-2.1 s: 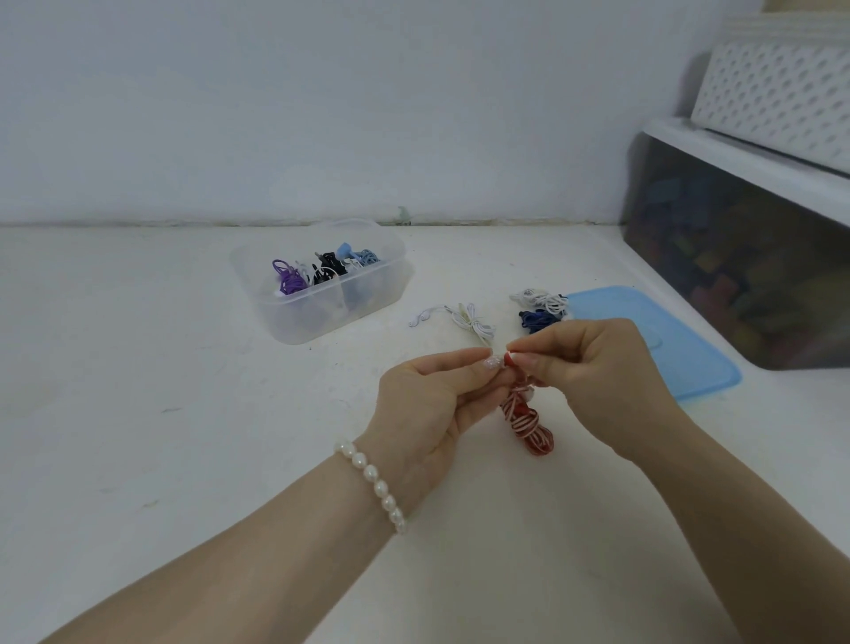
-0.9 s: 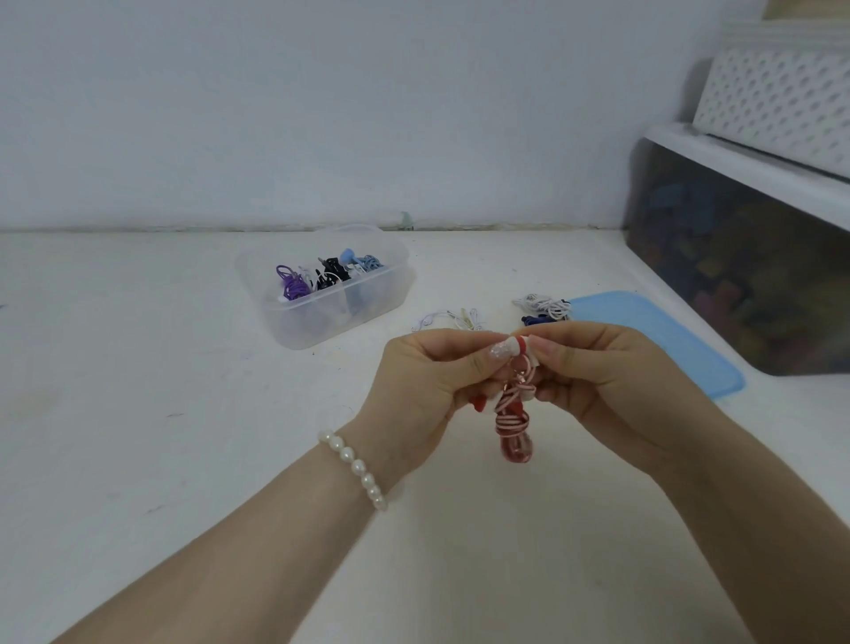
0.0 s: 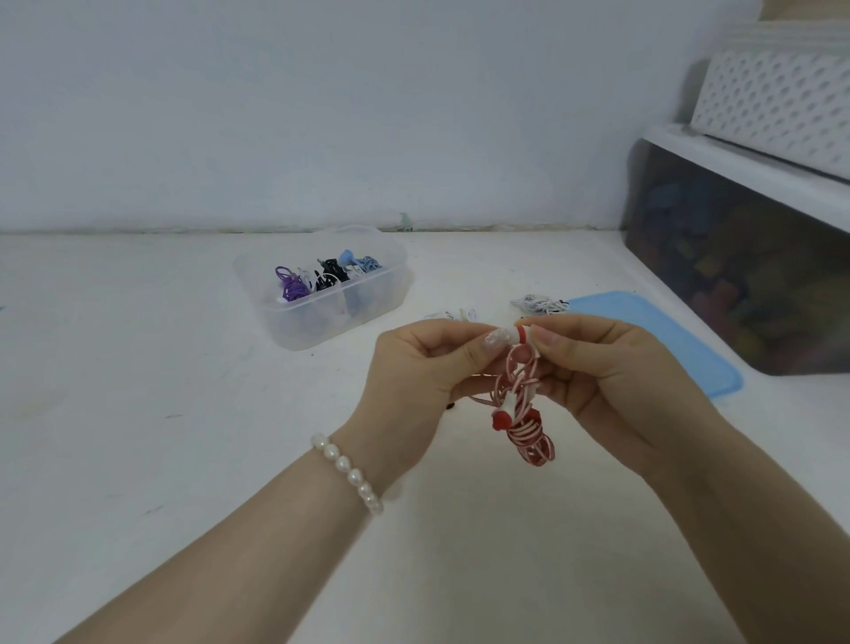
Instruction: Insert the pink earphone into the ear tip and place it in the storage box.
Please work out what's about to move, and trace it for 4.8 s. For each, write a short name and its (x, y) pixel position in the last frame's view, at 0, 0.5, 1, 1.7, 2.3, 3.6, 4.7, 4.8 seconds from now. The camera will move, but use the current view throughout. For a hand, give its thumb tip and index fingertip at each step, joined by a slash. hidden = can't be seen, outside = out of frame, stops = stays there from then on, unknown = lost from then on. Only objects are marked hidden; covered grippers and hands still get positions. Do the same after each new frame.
pink and white earphones: (525, 412) (519, 407) (531, 375) (524, 403) (511, 416) (524, 413) (556, 398) (556, 397)
translucent white ear tip: hidden hidden hidden hidden hidden hidden (518, 458) (506, 434)
left hand: (504, 343)/(512, 340) (496, 345)/(509, 351) (543, 364)/(512, 350) (504, 368)/(505, 364) (493, 342)/(485, 345) (427, 375)/(414, 381) (518, 458)/(522, 451) (508, 433)/(508, 428)
right hand: (532, 340)/(506, 336) (506, 345)/(506, 338) (564, 307)/(552, 298) (539, 336)/(548, 364) (483, 361)/(484, 342) (494, 362)/(495, 359) (543, 307)/(528, 340) (545, 306)/(530, 338)

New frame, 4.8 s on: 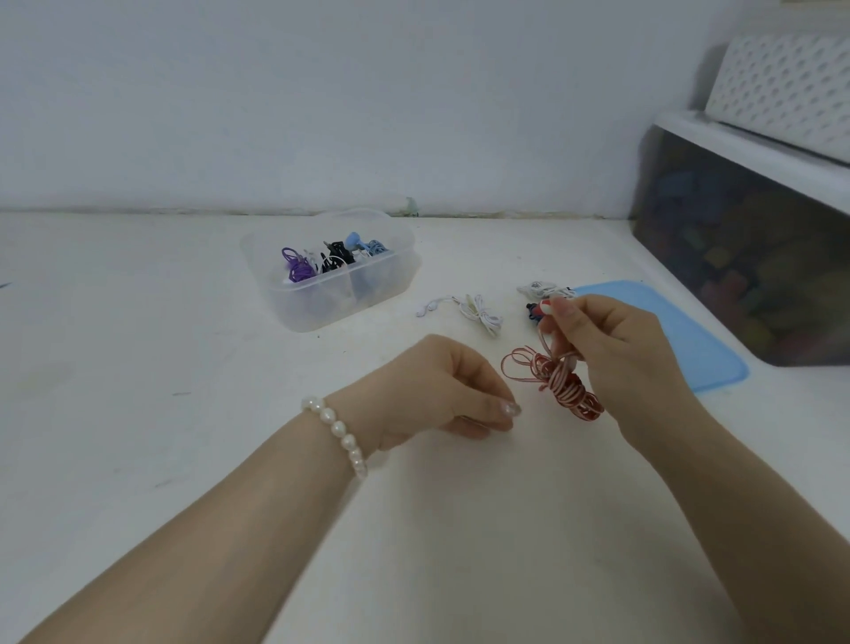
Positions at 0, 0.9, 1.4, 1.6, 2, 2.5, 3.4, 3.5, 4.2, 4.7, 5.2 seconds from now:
pink and white earphones: (563, 381) (548, 383) (555, 379) (554, 380) (552, 381) (544, 388) (537, 390) (537, 389) (538, 394) (532, 375) (541, 382)
translucent white ear tip: (513, 417) (503, 324) (512, 325) (513, 328) (513, 331) (512, 329) (505, 327) (505, 325) (507, 328) (509, 324) (511, 319)
left hand: (514, 416)/(515, 410) (497, 331)/(503, 324) (502, 337)/(517, 325) (504, 342)/(516, 327) (504, 341)/(513, 329) (507, 340)/(512, 332) (502, 332)/(511, 332) (504, 334)/(510, 334) (508, 339)/(513, 336) (506, 337)/(512, 329) (508, 328)/(518, 319)
right hand: (554, 290)/(538, 322) (535, 299)/(519, 340) (553, 296)/(529, 338) (546, 301)/(523, 340) (542, 302)/(523, 344) (527, 305)/(527, 353) (517, 313)/(522, 354) (517, 311)/(519, 353) (518, 311)/(519, 356) (513, 314)/(523, 347) (536, 304)/(515, 343)

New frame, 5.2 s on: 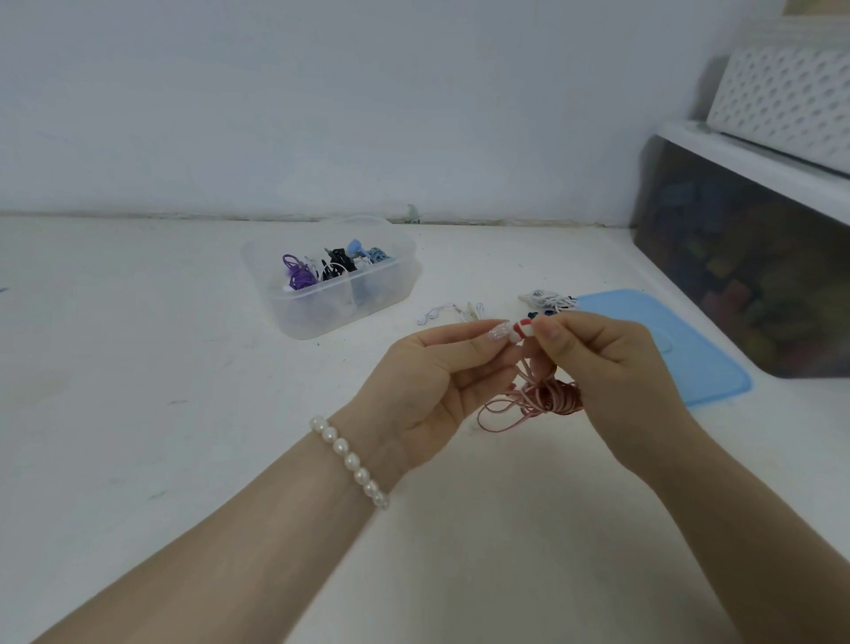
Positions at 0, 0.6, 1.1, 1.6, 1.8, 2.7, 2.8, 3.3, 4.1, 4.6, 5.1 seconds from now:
pink and white earphones: (545, 394) (551, 392) (555, 387) (557, 387) (555, 388) (551, 389) (555, 396) (555, 418) (549, 406) (546, 420) (542, 417)
translucent white ear tip: (514, 331) (523, 319) (518, 317) (520, 316) (521, 317) (516, 320) (516, 314) (520, 330) (524, 317) (529, 311) (527, 309)
left hand: (511, 339)/(522, 330) (520, 333)/(539, 330) (519, 326)/(537, 327) (513, 323)/(539, 321) (512, 324)/(538, 324) (509, 325)/(528, 328) (512, 326)/(529, 324) (527, 341)/(519, 345) (517, 332)/(534, 326) (536, 319)/(542, 345) (531, 321)/(539, 340)
right hand: (540, 316)/(518, 354) (547, 310)/(528, 350) (548, 308)/(524, 335) (542, 298)/(520, 318) (549, 297)/(519, 317) (526, 325)/(522, 336) (523, 332)/(518, 338) (511, 342)/(524, 345) (560, 310)/(527, 341) (564, 305)/(530, 358) (558, 302)/(535, 361)

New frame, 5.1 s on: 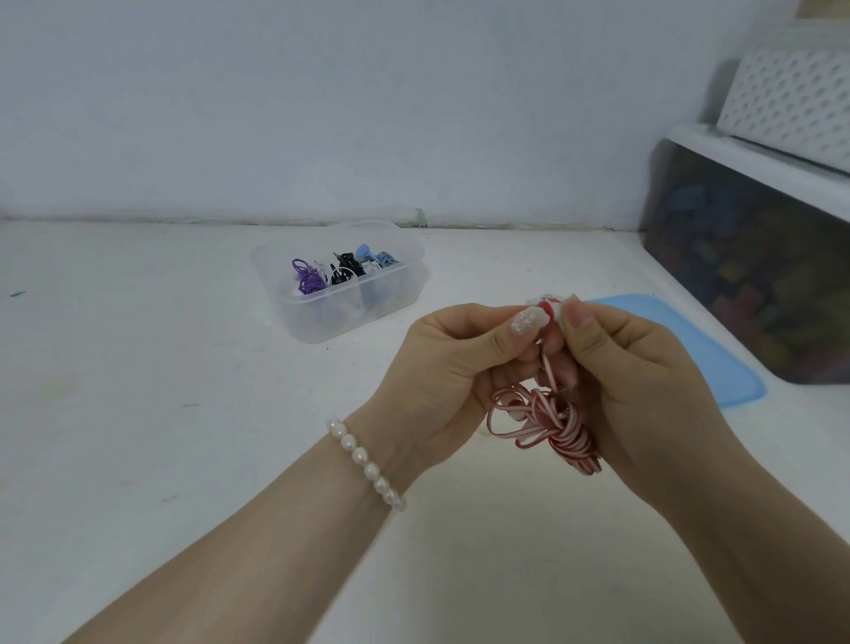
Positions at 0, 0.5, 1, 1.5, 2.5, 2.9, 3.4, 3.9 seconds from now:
pink and white earphones: (556, 424) (564, 427) (575, 444) (576, 427) (582, 421) (594, 405) (598, 427) (592, 428)
translucent white ear tip: (541, 315) (537, 323) (543, 334) (544, 323) (536, 319) (495, 332) (440, 402) hidden
left hand: (545, 327)/(553, 347) (537, 334)/(556, 343) (548, 340)/(570, 340) (544, 342)/(569, 342) (528, 333)/(554, 314) (489, 339)/(489, 330) (429, 399)/(438, 398) (497, 430)/(506, 403)
right hand: (572, 308)/(549, 367) (573, 315)/(565, 378) (575, 311)/(572, 381) (577, 311)/(558, 371) (571, 309)/(565, 365) (600, 289)/(590, 338) (549, 331)/(558, 385) (541, 335)/(552, 389)

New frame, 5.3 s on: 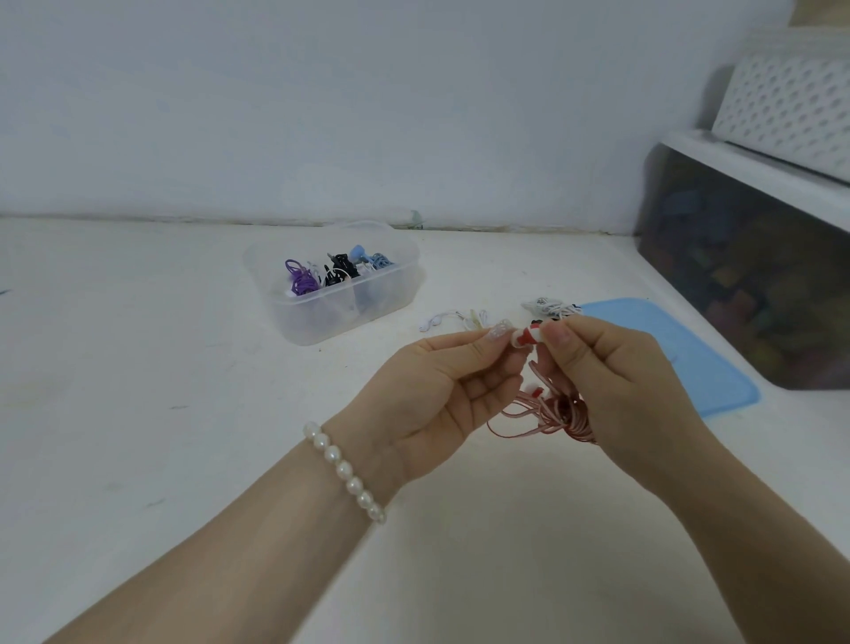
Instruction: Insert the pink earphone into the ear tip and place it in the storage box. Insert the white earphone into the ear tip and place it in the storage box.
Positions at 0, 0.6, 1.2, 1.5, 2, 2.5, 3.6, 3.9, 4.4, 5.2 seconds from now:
pink and white earphones: (556, 412) (545, 412) (552, 403) (540, 420) (550, 434) (542, 422) (349, 194) (349, 251) (339, 257) (323, 268)
white earphones: (471, 320) (471, 320) (471, 320) (471, 320) (471, 320) (471, 320) (471, 320) (471, 320) (471, 320) (497, 285)
translucent white ear tip: (515, 336) (513, 337) (535, 320) (529, 326) (528, 327) (536, 322) hidden hidden hidden hidden
left hand: (513, 342)/(528, 339) (514, 348)/(531, 341) (520, 338)/(544, 331) (521, 338)/(543, 338) (520, 320)/(549, 340) (507, 317)/(537, 331) (362, 190)/(356, 210) (352, 253)/(341, 246) (399, 244)/(402, 223) (486, 314)/(492, 281)
right hand: (550, 321)/(541, 374) (536, 315)/(538, 373) (549, 304)/(535, 357) (543, 310)/(540, 375) (544, 313)/(550, 373) (546, 311)/(528, 355) (528, 340)/(522, 303) (535, 340)/(532, 317) (529, 331)/(530, 327) (513, 315)/(524, 307)

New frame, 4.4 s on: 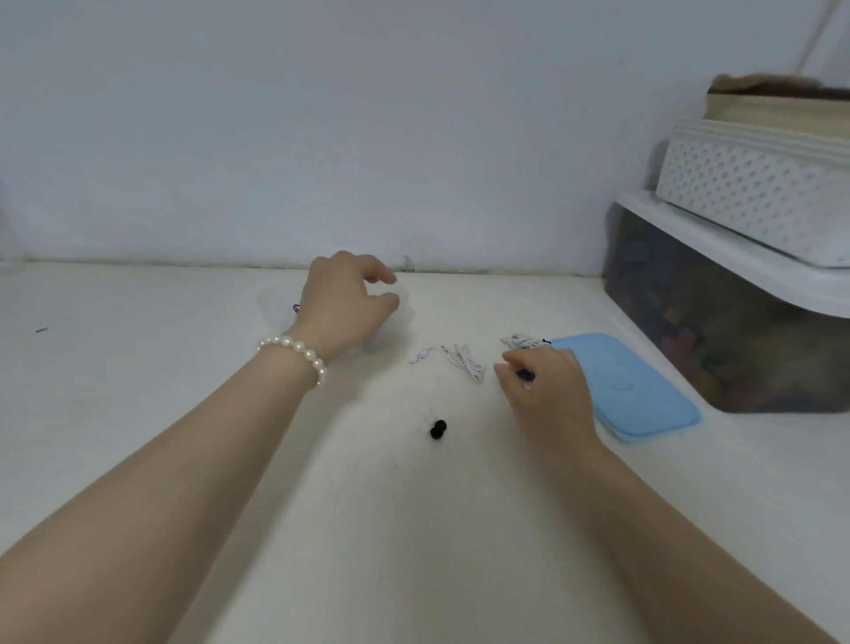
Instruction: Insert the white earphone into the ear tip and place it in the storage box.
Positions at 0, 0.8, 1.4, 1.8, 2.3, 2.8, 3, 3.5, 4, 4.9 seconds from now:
white earphones: (464, 361) (472, 329) (492, 418) (505, 440) (530, 415) (539, 437) (539, 438) (534, 442) (539, 443) (495, 421)
translucent white ear tip: hidden hidden hidden hidden (424, 419) (424, 419) (424, 419) (428, 414) (423, 404) (482, 380)
left hand: (390, 291)/(394, 274) (460, 349)/(464, 323) (461, 379)/(474, 365) (485, 406)/(499, 396) (409, 359)/(412, 355) (409, 407)/(408, 390) (419, 412)/(419, 398) (429, 407)/(432, 410) (423, 405)/(426, 401) (473, 395)/(486, 381)
right hand: (501, 363)/(503, 360) (480, 350)/(489, 343) (494, 428)/(497, 406) (493, 396)/(486, 398) (519, 360)/(506, 360) (493, 388)/(491, 395) (493, 385)/(491, 393) (483, 394)/(485, 399) (489, 400)/(497, 403) (502, 379)/(491, 365)

